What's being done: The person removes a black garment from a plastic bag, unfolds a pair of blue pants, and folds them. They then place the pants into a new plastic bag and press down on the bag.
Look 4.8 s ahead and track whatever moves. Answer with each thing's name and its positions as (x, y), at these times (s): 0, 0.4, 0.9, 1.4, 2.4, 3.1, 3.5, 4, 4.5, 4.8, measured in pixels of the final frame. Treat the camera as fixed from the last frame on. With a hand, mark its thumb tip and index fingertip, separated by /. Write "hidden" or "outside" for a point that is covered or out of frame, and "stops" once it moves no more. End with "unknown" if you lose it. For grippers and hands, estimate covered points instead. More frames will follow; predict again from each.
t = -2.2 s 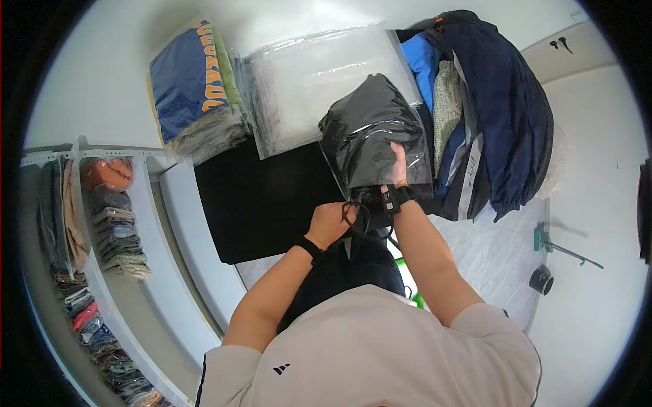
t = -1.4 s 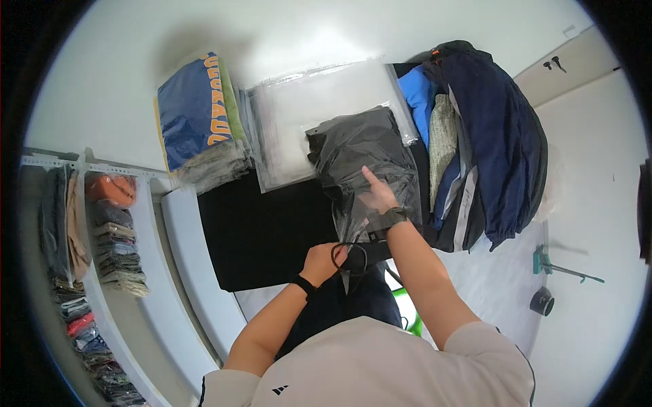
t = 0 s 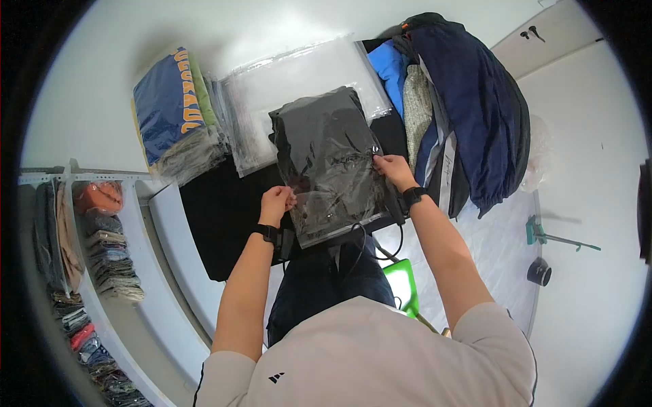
black folded garment: (324, 144) (320, 162) (325, 159) (318, 153) (320, 166) (319, 160) (318, 156) (318, 153) (319, 150) (318, 147)
clear plastic bag: (329, 171) (325, 189) (325, 184) (320, 187) (322, 175) (322, 169) (321, 165) (319, 159) (320, 155) (318, 152)
left hand: (290, 187)/(292, 191) (277, 203)/(280, 202) (280, 180)/(275, 189) (268, 186)/(267, 181) (279, 212)/(281, 211) (271, 185)/(273, 203) (288, 187)/(283, 178) (316, 177)/(315, 151) (316, 176)/(316, 150) (316, 167)/(315, 139)
right hand: (374, 158)/(376, 167) (375, 183)/(372, 183) (372, 167)/(373, 170) (376, 174)/(370, 170) (382, 198)/(380, 197) (379, 172)/(382, 171) (324, 180)/(321, 165) (330, 173)/(324, 151) (331, 169)/(325, 148) (329, 160)/(322, 141)

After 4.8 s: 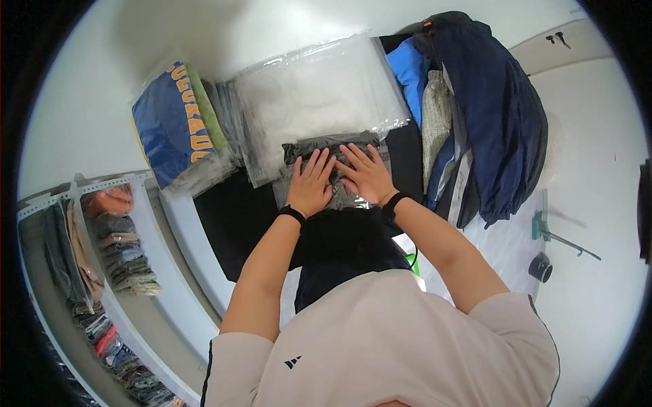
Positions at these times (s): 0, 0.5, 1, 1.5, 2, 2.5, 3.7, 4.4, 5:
black folded garment: (334, 166) (332, 158) (333, 165) (330, 168) (345, 200) (329, 188) (326, 205) (142, 128) (152, 126)
clear plastic bag: (334, 171) (332, 163) (333, 170) (328, 175) (344, 197) (329, 185) (327, 208) (143, 131) (153, 129)
left hand: (332, 185)/(331, 157) (332, 180)/(330, 151) (332, 179)/(331, 151) (311, 215)/(310, 190) (305, 227)/(299, 204) (290, 230)/(274, 197) (286, 231)/(291, 222) (152, 173)/(153, 164) (156, 179)/(164, 168)
right hand: (345, 180)/(338, 160) (346, 173)/(337, 155) (344, 172)/(337, 155) (344, 174)/(336, 155) (390, 213)/(378, 183) (380, 194)/(366, 165) (370, 183)/(371, 175) (253, 71)/(233, 91) (385, 107)/(372, 113)

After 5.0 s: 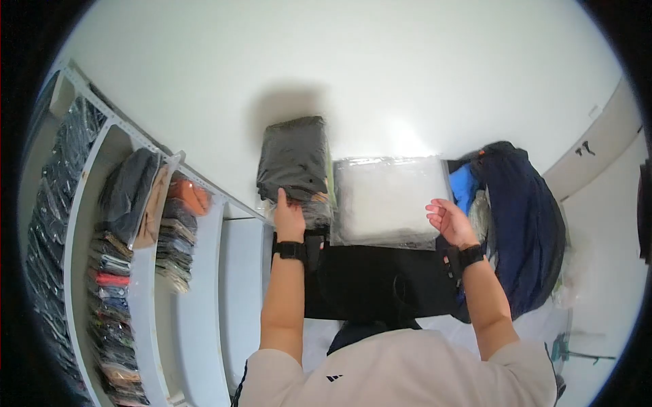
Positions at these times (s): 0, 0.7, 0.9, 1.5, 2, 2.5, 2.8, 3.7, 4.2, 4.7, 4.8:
navy pants with white stripes: (520, 226) (520, 226) (519, 233) (522, 213) (467, 267) (474, 284) (463, 290) (407, 294) (386, 260) stops
left hand: (280, 193)/(286, 190) (315, 253)/(315, 248) (344, 261)/(346, 258) (382, 274)/(383, 271) (410, 258)/(411, 256) (455, 264)/(463, 251) (460, 278)/(463, 273) (313, 287)/(317, 271) (328, 251)/(319, 235) (304, 277)/(297, 277) (308, 273)/(307, 275)
right hand: (442, 200)/(434, 203) (568, 237)/(564, 235) (564, 241)/(563, 237) (528, 225)/(527, 221) (501, 255)/(506, 248) (475, 273)/(474, 264) (477, 299)/(476, 283) (523, 274)/(527, 268) (481, 241)/(484, 232) (460, 321)/(465, 318) (454, 319)/(457, 318)

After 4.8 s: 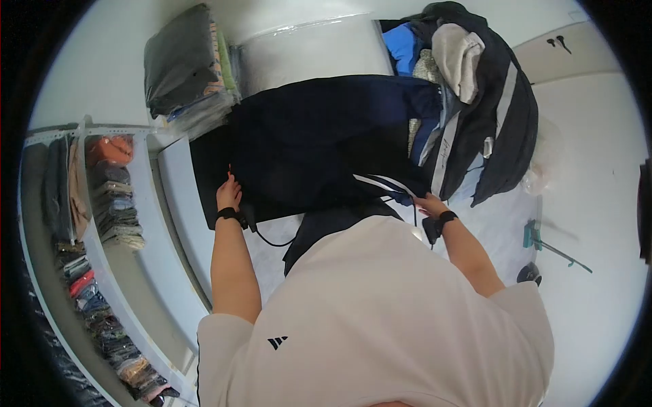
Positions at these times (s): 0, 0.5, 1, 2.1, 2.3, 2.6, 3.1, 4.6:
navy pants with white stripes: (316, 137) (321, 139) (325, 147) (319, 124) (319, 125) (319, 123) (292, 164) (311, 153)
left hand: (232, 175)/(233, 178) (217, 177)/(221, 173) (235, 198)/(236, 199) (232, 150)/(217, 160) (238, 151)/(224, 163) (229, 149)/(217, 157) (198, 193)/(193, 203) (339, 184)/(327, 158)
right hand: (412, 199)/(416, 196) (464, 150)/(463, 139) (447, 166)/(446, 169) (421, 88)/(431, 88) (416, 89)/(426, 89) (418, 86)/(429, 90) (389, 136)/(400, 128) (322, 149)/(321, 153)

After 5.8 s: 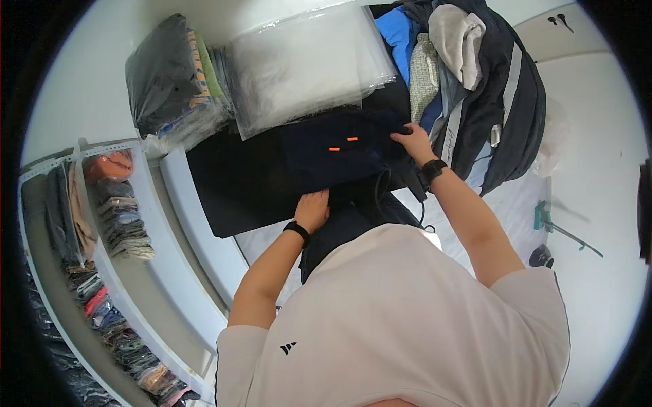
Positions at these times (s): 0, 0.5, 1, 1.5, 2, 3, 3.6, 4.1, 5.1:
navy pants with white stripes: (344, 153) (343, 150) (340, 135) (340, 111) (398, 130) (448, 143) (450, 147) (434, 149) (364, 160)
clear plastic bag: hidden hidden hidden hidden (304, 69) (345, 135) (322, 137) (323, 133) (319, 121)
left hand: (330, 204)/(329, 192) (296, 165)/(289, 167) (310, 144)/(303, 129) (364, 145)/(356, 109) (282, 125)/(280, 115) (319, 166)/(314, 149) (318, 176)/(310, 154) (321, 180)/(322, 159) (322, 155)/(329, 125)
right hand: (389, 139)/(404, 123) (386, 139)/(385, 135) (373, 124)/(366, 124) (361, 123)/(353, 113) (428, 127)/(412, 124) (480, 146)/(466, 138) (479, 150)/(466, 141) (461, 148)/(449, 143) (372, 147)/(375, 141)

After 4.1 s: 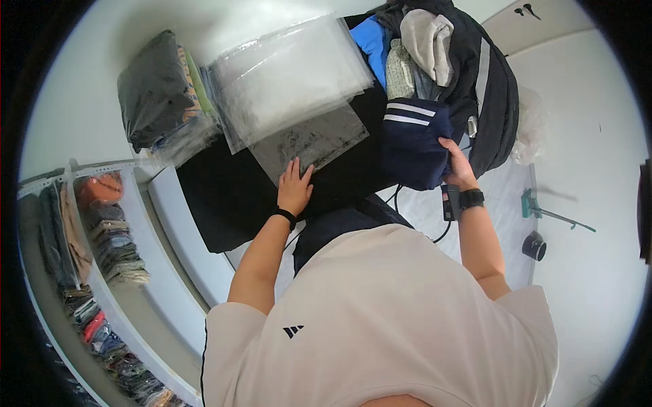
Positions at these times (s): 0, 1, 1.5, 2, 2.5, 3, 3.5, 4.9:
navy pants with white stripes: (416, 143) (351, 159) (361, 137) (349, 99) (335, 101) (351, 95) (320, 119) (309, 128)
clear plastic bag: (309, 140) (307, 126) (321, 107) (341, 73) (341, 78) (352, 79) (322, 111) (313, 122)
left hand: (310, 185)/(310, 165) (311, 158)/(317, 129) (344, 143)/(358, 109) (366, 154)/(403, 130) (364, 155)/(393, 134) (321, 149)/(315, 127) (314, 177)/(303, 160) (301, 173)/(280, 148)
right hand: (441, 138)/(429, 136) (358, 146)/(359, 142) (362, 125)/(361, 125) (357, 104)/(377, 88) (343, 116)/(364, 88) (360, 90)/(382, 75) (322, 107)/(348, 88) (335, 119)/(346, 106)

